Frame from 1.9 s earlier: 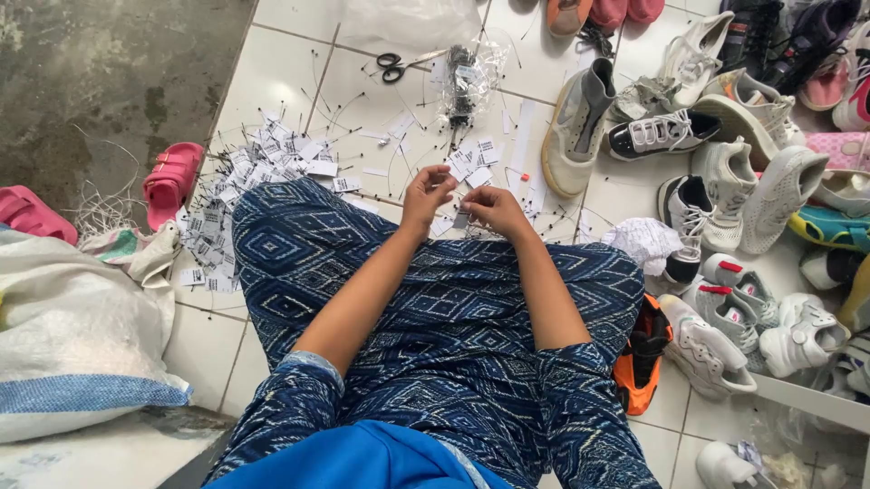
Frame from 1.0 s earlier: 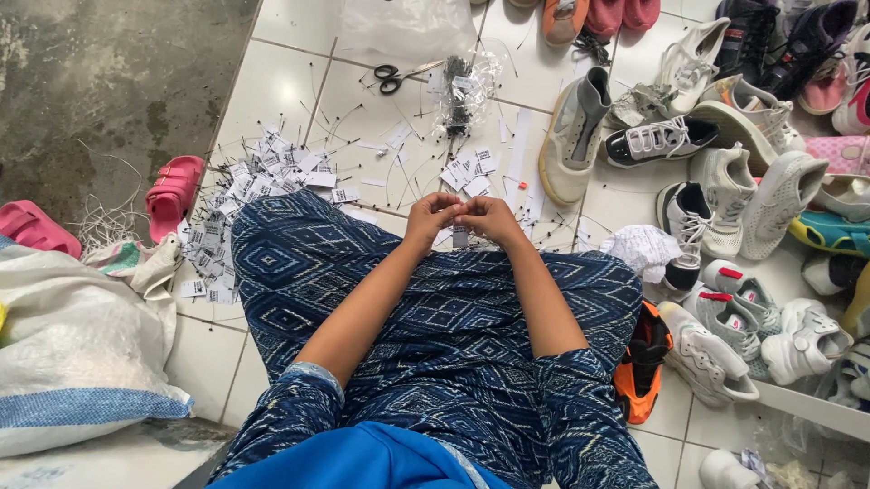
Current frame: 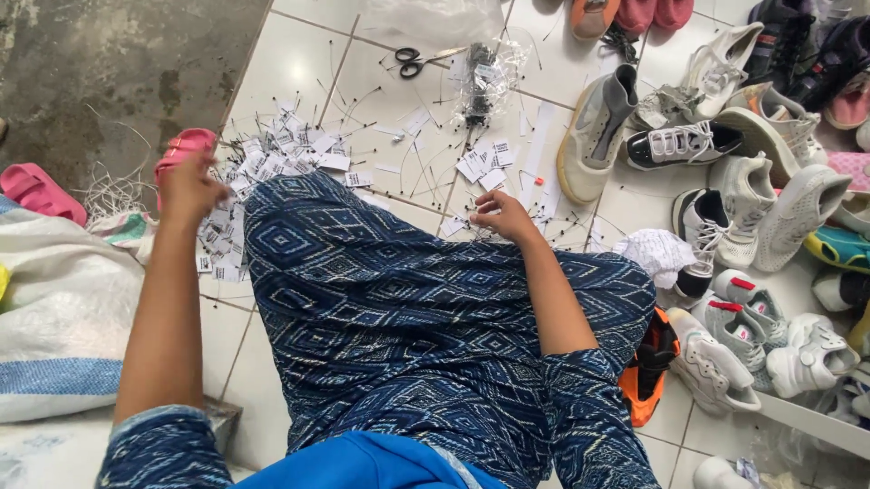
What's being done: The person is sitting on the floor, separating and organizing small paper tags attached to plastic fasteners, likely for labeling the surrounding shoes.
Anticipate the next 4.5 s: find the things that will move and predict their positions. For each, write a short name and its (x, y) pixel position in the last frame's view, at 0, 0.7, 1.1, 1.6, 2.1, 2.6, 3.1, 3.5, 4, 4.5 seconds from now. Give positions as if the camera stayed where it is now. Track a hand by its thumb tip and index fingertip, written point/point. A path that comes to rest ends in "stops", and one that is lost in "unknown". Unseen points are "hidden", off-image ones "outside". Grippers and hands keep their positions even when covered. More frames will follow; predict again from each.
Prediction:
white barcode tag with fastener: (217, 174) (236, 157) hidden hidden hidden hidden hidden hidden hidden hidden
white barcode tag: hidden hidden hidden (476, 198) (457, 180) stops
left hand: (226, 195)/(219, 163) (251, 165)/(227, 154) (446, 182)/(441, 157) (487, 203)/(474, 198) (464, 187)/(459, 189) (469, 189)/(466, 183) stops
right hand: (471, 217)/(476, 207) (507, 216)/(511, 203) (494, 204)/(510, 196) (494, 208)/(510, 196) (526, 187)/(530, 166) (519, 197)/(515, 194) (544, 199)/(543, 192) (538, 201)/(539, 199) (525, 203)/(526, 203) (520, 202)/(528, 192)

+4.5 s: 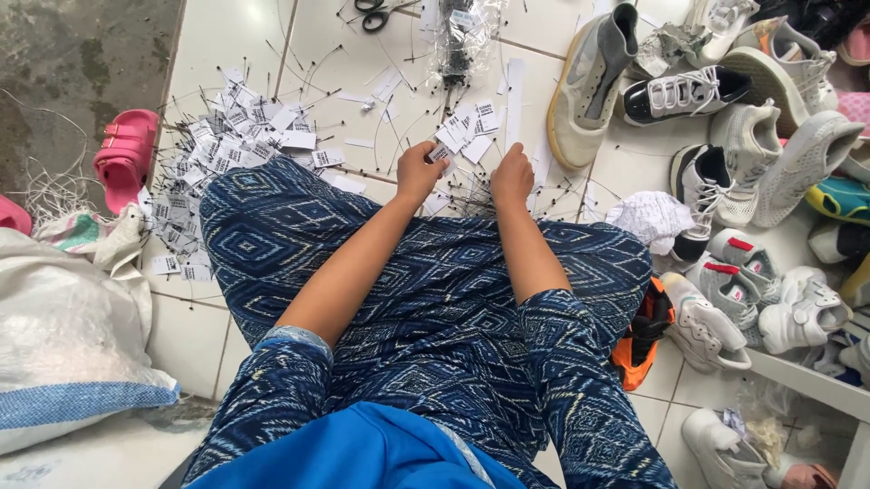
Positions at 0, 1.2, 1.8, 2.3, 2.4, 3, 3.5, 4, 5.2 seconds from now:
pin with pink head: hidden (507, 140) (511, 136) (477, 151) stops
white barcode tag: (438, 153) (434, 154) (449, 154) (455, 153) (455, 153) (457, 152) (455, 153) (455, 157) (455, 160)
right hand: (504, 169)/(512, 158) (508, 148)/(508, 146) (498, 144)/(503, 140) (464, 161)/(469, 152) (466, 163)/(469, 157) (465, 159)/(465, 153) (464, 161)/(462, 156) stops

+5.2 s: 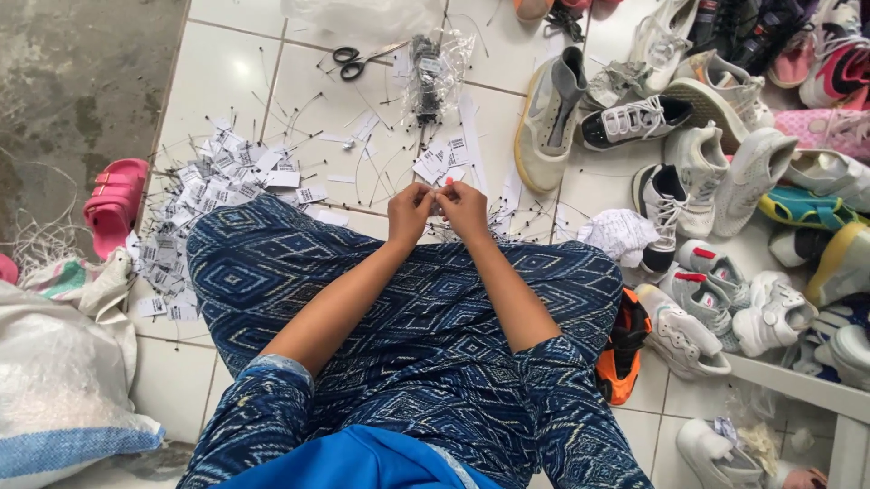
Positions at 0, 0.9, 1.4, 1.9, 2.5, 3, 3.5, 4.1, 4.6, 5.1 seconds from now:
pin with pink head: (449, 182) (447, 186) (442, 188) (445, 186) (503, 167) stops
white barcode tag: (434, 194) hidden hidden (429, 197) (404, 182) (418, 192) (448, 216) (443, 213) (436, 187) (452, 197)
thin plastic fastener: hidden hidden hidden hidden hidden (470, 187) (469, 185) (514, 175) (447, 178) (453, 189)
left hand: (433, 194)/(434, 194) (434, 200)/(432, 205) (431, 199)/(431, 204) (422, 188)/(420, 194) (414, 180)/(414, 182) (421, 184)/(419, 183) (462, 223)/(459, 218) (458, 220)/(455, 213) (439, 175)/(437, 173) (449, 193)/(447, 188)
right hand: (436, 197)/(438, 193) (440, 201)/(440, 201) (435, 202)/(436, 202) (436, 204)/(435, 199) (451, 202)/(458, 191) (471, 174)/(474, 170) (474, 166)/(474, 168) (538, 144)/(535, 145) (450, 181)/(450, 174) (461, 202)/(457, 189)

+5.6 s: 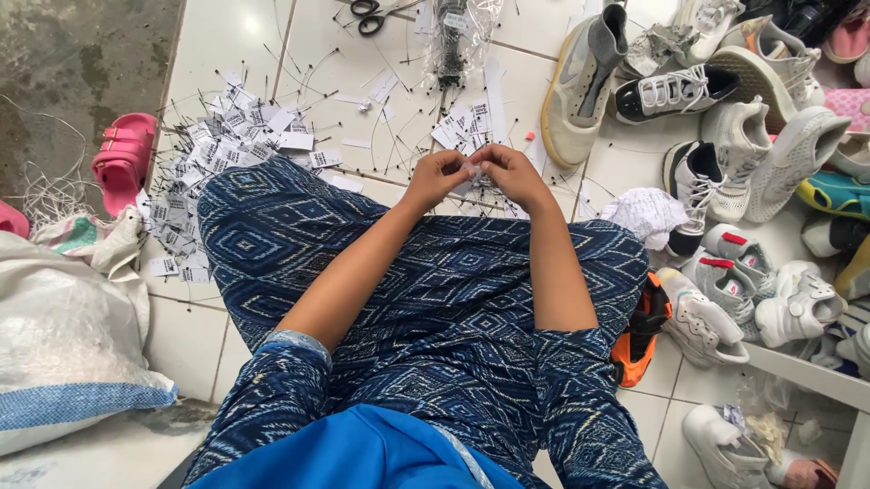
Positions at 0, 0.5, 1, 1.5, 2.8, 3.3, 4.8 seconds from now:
white barcode tag: (474, 170) (456, 158) (455, 159) (456, 162) (458, 165) (454, 162) (466, 149)
thin plastic fastener: (472, 162) (474, 144) (461, 148) (456, 155) (460, 152) (456, 148) (466, 143)
left hand: (473, 173)/(472, 168) (450, 149)/(452, 146) (447, 149)/(448, 146) (451, 155)/(454, 151) (458, 153)/(459, 154) (459, 145)/(459, 136) (469, 151)/(465, 132)
right hand: (482, 165)/(469, 158) (499, 135)/(478, 137) (469, 150)/(461, 150) (461, 158)/(454, 163) (463, 157)/(462, 158) (459, 160)/(458, 155) (472, 145)/(470, 139)

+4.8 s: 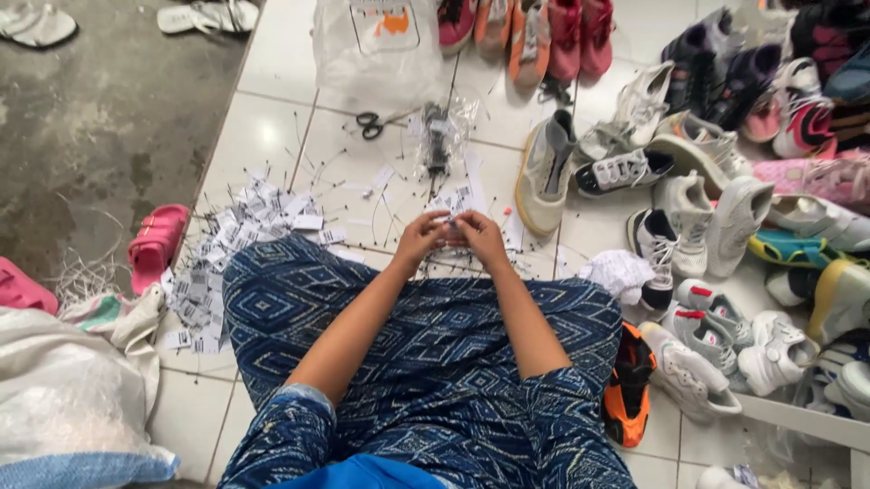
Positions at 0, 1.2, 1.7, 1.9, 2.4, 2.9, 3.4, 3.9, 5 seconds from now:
white barcode tag: (450, 224) (477, 217) (468, 221) (463, 219) (454, 218) (444, 228) (394, 213) (199, 232) hidden
thin plastic fastener: (450, 219) (477, 209) (468, 209) (463, 210) (449, 208) (431, 204) (395, 199) (190, 218) hidden
left hand: (452, 225)/(448, 210) (467, 215)/(467, 205) (464, 213)/(461, 206) (459, 212)/(455, 207) (444, 206)/(445, 208) (424, 201)/(424, 204) (399, 192)/(395, 186) (187, 210)/(179, 205) (442, 197)/(442, 183)
right hand: (455, 221)/(453, 216) (482, 207)/(478, 209) (471, 206)/(469, 210) (471, 211)/(471, 213) (460, 204)/(458, 206) (448, 214)/(448, 216) (445, 219)/(446, 212) (458, 247)/(462, 231) (496, 229)/(496, 213)

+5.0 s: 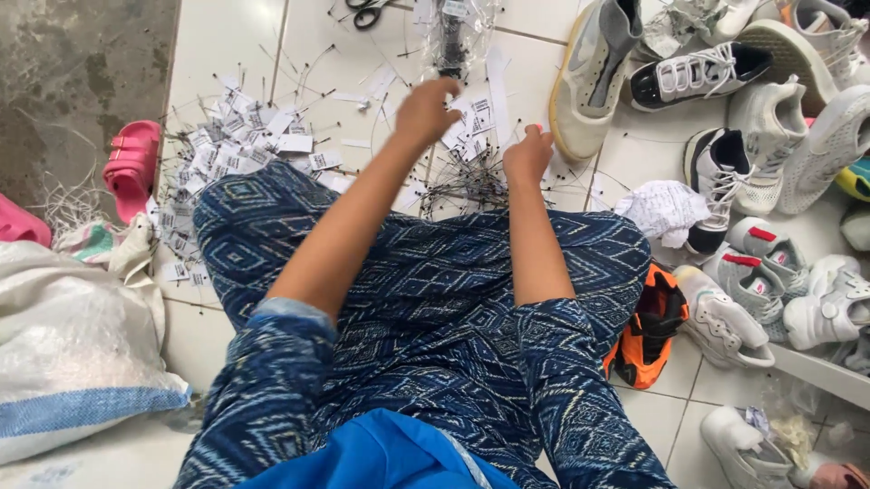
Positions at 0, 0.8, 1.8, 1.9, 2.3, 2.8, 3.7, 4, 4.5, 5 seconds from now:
pin with pink head: (538, 129) (538, 129) (538, 129) (519, 120) (517, 170) (473, 161) (470, 144) (458, 139) (481, 137) (492, 141)
white barcode tag: hidden (478, 114) (435, 170) (437, 171) (439, 166) (432, 156) (446, 161) (444, 154) (446, 157) (454, 163)
left hand: (462, 114)/(462, 94) (476, 117)/(472, 111) (430, 164)/(426, 151) (432, 173)/(430, 155) (434, 164)/(431, 158) (435, 163)/(426, 148) (446, 154)/(441, 152) (445, 151)/(439, 149) (444, 155)/(437, 152) (439, 157)/(436, 148)
right hand: (527, 152)/(528, 130) (525, 147)/(531, 141) (529, 133)/(526, 126) (521, 136)/(521, 134) (489, 160)/(497, 157) (480, 152)/(477, 145) (459, 151)/(453, 153) (461, 154)/(463, 149) (481, 152)/(484, 148) (473, 155)/(474, 148)

